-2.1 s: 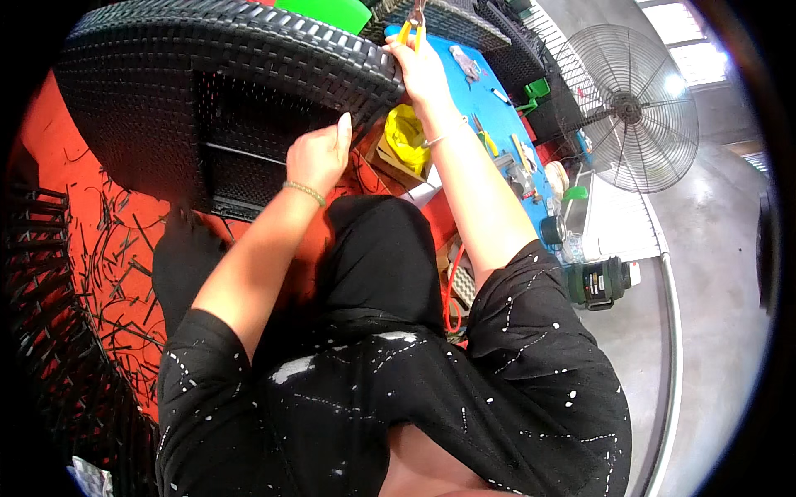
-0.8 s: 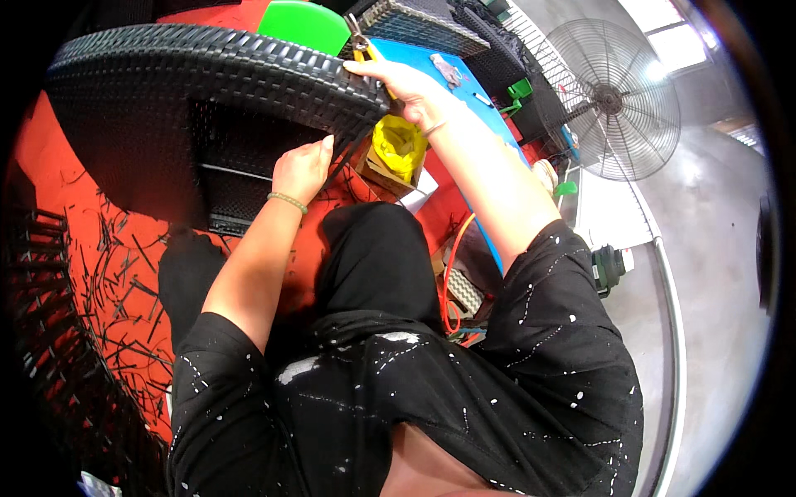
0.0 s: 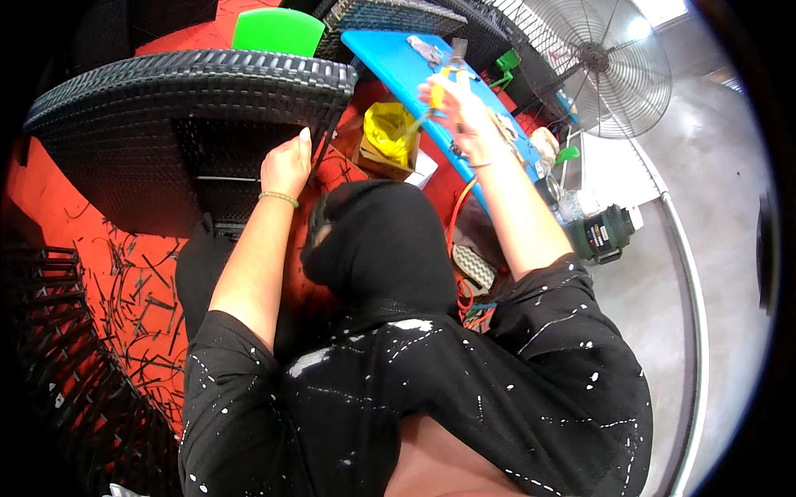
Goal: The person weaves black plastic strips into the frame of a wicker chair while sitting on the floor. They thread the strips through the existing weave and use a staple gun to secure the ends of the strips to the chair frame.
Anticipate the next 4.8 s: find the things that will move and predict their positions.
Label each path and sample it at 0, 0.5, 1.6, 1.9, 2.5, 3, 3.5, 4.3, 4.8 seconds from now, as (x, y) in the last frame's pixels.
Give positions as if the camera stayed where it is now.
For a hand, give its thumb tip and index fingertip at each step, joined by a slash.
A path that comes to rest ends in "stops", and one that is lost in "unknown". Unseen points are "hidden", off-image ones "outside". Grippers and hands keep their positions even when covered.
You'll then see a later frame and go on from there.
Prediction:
black wicker chair frame: (193, 124) (215, 144) (236, 161) (237, 166) (245, 174) (246, 168) (246, 152) (234, 165) (241, 175)
yellow-handled cutters: (445, 82) (533, 176) (518, 207) stops
black plastic strip: (320, 149) hidden (339, 157) (343, 158) (345, 126) (350, 124) (340, 124) (338, 128) (344, 155)
left hand: (309, 133)/(302, 151) (298, 124)/(288, 147) (326, 134)/(319, 145) (330, 135)/(324, 146) (338, 139)/(333, 139) (339, 133)/(330, 142) (336, 122)/(328, 131) (329, 135)/(324, 133) (326, 142)/(342, 177)
right hand: (439, 80)/(430, 81) (526, 170)/(525, 175) (500, 157)/(509, 152) (359, 157)/(361, 147) (352, 130)/(353, 132) (348, 133)/(355, 142) (341, 125)/(350, 133) (346, 130)/(349, 121) (352, 131)/(353, 134)

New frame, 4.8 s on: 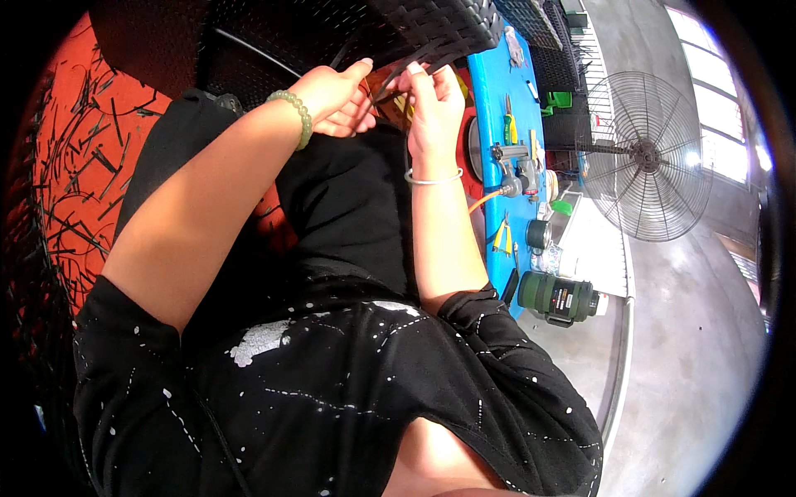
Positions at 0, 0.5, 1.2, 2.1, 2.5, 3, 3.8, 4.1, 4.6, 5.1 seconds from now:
black wicker chair frame: (280, 31) (280, 31) (280, 31) outside outside outside outside outside outside outside
black plastic strip: (388, 84) (395, 60) (384, 60) (390, 53) (390, 58) (395, 111) (372, 55) (377, 54) (383, 63) (392, 58)
left hand: (377, 60)/(368, 106) (377, 45)/(353, 62) (346, 43)/(355, 47) (376, 43)/(382, 36) (381, 46)/(388, 42) (386, 41)/(393, 36) (380, 40)/(390, 38) (380, 40)/(401, 30) (391, 38)/(413, 27) (395, 26)/(411, 26)
right hand: (414, 65)/(413, 69) (419, 59)/(422, 64) (417, 62)/(419, 54) (410, 64)/(413, 49) (413, 68)/(434, 52) (437, 76)/(423, 55) (391, 52)/(393, 36) (391, 62)/(392, 41) (396, 67)/(399, 48) (413, 65)/(420, 57)

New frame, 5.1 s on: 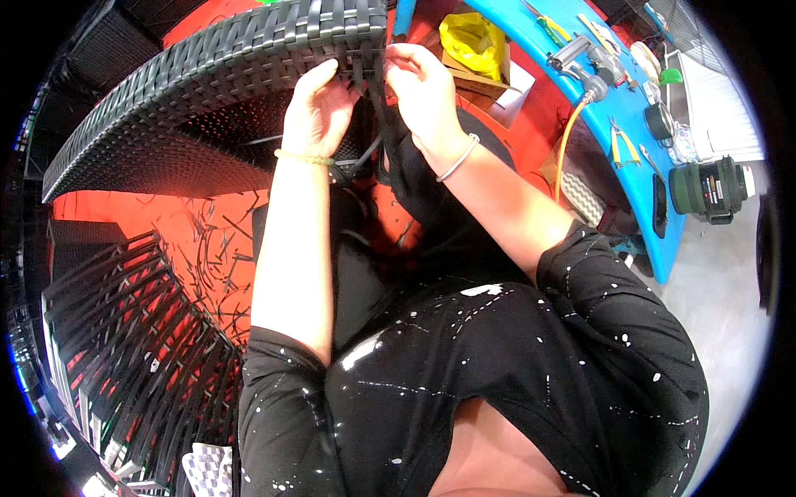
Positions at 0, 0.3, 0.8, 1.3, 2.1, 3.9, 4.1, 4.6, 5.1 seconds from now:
black wicker chair frame: (211, 106) (213, 104) (212, 104) (216, 103) (212, 111) (271, 138) (268, 138) (259, 140) (252, 136)
black plastic strip: (358, 75) (356, 73) (357, 72) (365, 67) (362, 79) (391, 81) (389, 80) (387, 86) (368, 105)
left hand: (326, 60)/(341, 43) (327, 63)/(338, 49) (289, 60)/(321, 31) (298, 50)/(335, 27) (327, 60)/(348, 40) (367, 77)/(368, 71) (367, 78)/(368, 73) (364, 85)/(366, 78) (371, 106)/(355, 97)
right hand: (383, 61)/(383, 49) (383, 59)/(386, 49) (387, 57)/(386, 45) (395, 51)/(395, 39) (391, 45)/(369, 50) (385, 39)/(366, 55) (383, 42)/(364, 59) (385, 43)/(363, 60) (379, 46)/(361, 67)

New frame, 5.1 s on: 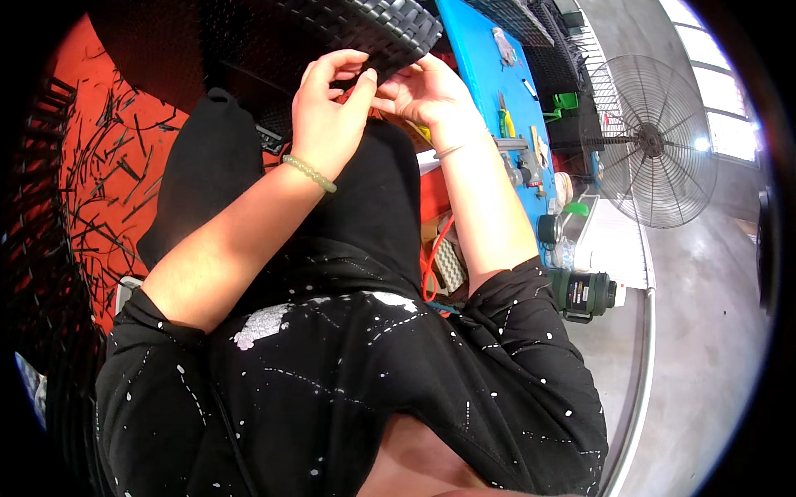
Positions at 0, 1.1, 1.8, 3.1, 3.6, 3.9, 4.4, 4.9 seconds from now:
black wicker chair frame: (249, 37) (252, 38) (249, 43) (258, 49) (254, 43) (255, 41) (258, 24) (262, 32)
black plastic strip: (361, 77) (347, 97) (348, 99) (364, 91) (369, 90) (367, 92) (352, 92) (341, 90)
left hand: (371, 77)/(364, 63) (337, 43)/(367, 42) (335, 49)/(364, 47) (355, 44)/(369, 45) (359, 46)/(374, 55) (354, 51)/(370, 63) (331, 66)/(344, 63) (317, 53)/(349, 46)
right hand: (402, 45)/(374, 49) (396, 60)/(370, 63) (401, 64)/(373, 65) (385, 73)/(402, 77) (386, 71)/(376, 76) (381, 74)/(372, 79) (363, 79)/(359, 82) (357, 82)/(368, 74)

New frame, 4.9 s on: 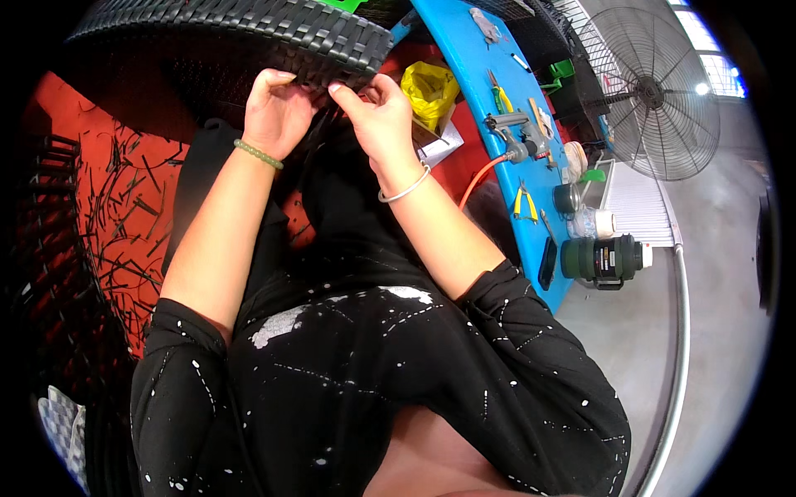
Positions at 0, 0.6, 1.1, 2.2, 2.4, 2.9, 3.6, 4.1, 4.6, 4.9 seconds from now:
black wicker chair frame: (218, 62) (204, 70) (219, 65) (242, 55) (229, 64) (225, 52) (238, 34) (230, 28) (225, 40) (226, 45)
black plastic strip: (317, 99) (334, 99) (339, 96) (308, 89) (311, 88) (307, 88) (300, 90) (299, 85) (302, 90) (303, 95)
left hand: (282, 68)/(313, 51) (320, 71)/(333, 74) (312, 74)/(324, 72) (311, 106)/(303, 97) (314, 106)/(305, 96) (306, 105)/(297, 96) (301, 100)/(294, 88) (302, 95)/(294, 84) (306, 99)/(297, 86) (310, 104)/(301, 90)
right hand: (331, 88)/(343, 76) (345, 75)/(340, 82) (379, 89)/(371, 81) (377, 88)/(375, 72) (364, 93)/(359, 76) (373, 92)/(355, 80) (347, 97)/(334, 90) (334, 72)/(317, 67) (323, 62)/(304, 62) (325, 63)/(310, 60)

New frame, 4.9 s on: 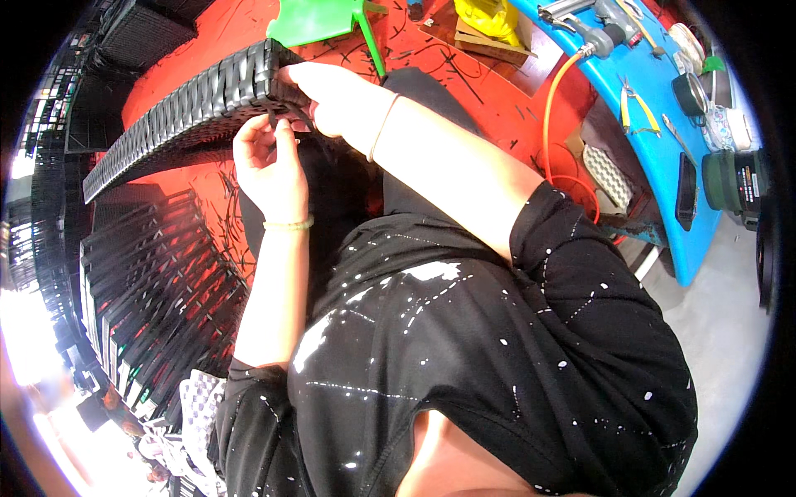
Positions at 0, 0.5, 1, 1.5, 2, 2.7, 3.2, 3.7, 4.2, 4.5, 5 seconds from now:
black wicker chair frame: (199, 124) (180, 151) (173, 164) (168, 183) (172, 183) (174, 192) (172, 204) (172, 204) (172, 204) (177, 200) (171, 221)
black plastic strip: (272, 119) (273, 122) (283, 118) (287, 124) (290, 121) (292, 131) (288, 152) (302, 141) (314, 98) (320, 115) (328, 137)
left hand: (284, 121)/(268, 116) (270, 126)/(261, 120) (283, 130)/(277, 116) (297, 124)/(277, 122) (302, 136)/(300, 127) (295, 171)/(292, 162) (256, 157)/(262, 148) (269, 138)/(281, 130) (305, 107)/(310, 94) (296, 95)/(302, 80) (289, 101)/(296, 96)
right hand: (282, 76)/(266, 84) (289, 82)/(280, 90) (288, 80)/(283, 85) (294, 77)/(290, 86) (309, 68)/(302, 85) (311, 103)/(304, 79) (308, 137)/(316, 145) (293, 128)/(284, 149) (299, 86)/(280, 111) (328, 115)/(330, 141) (330, 106)/(329, 113)

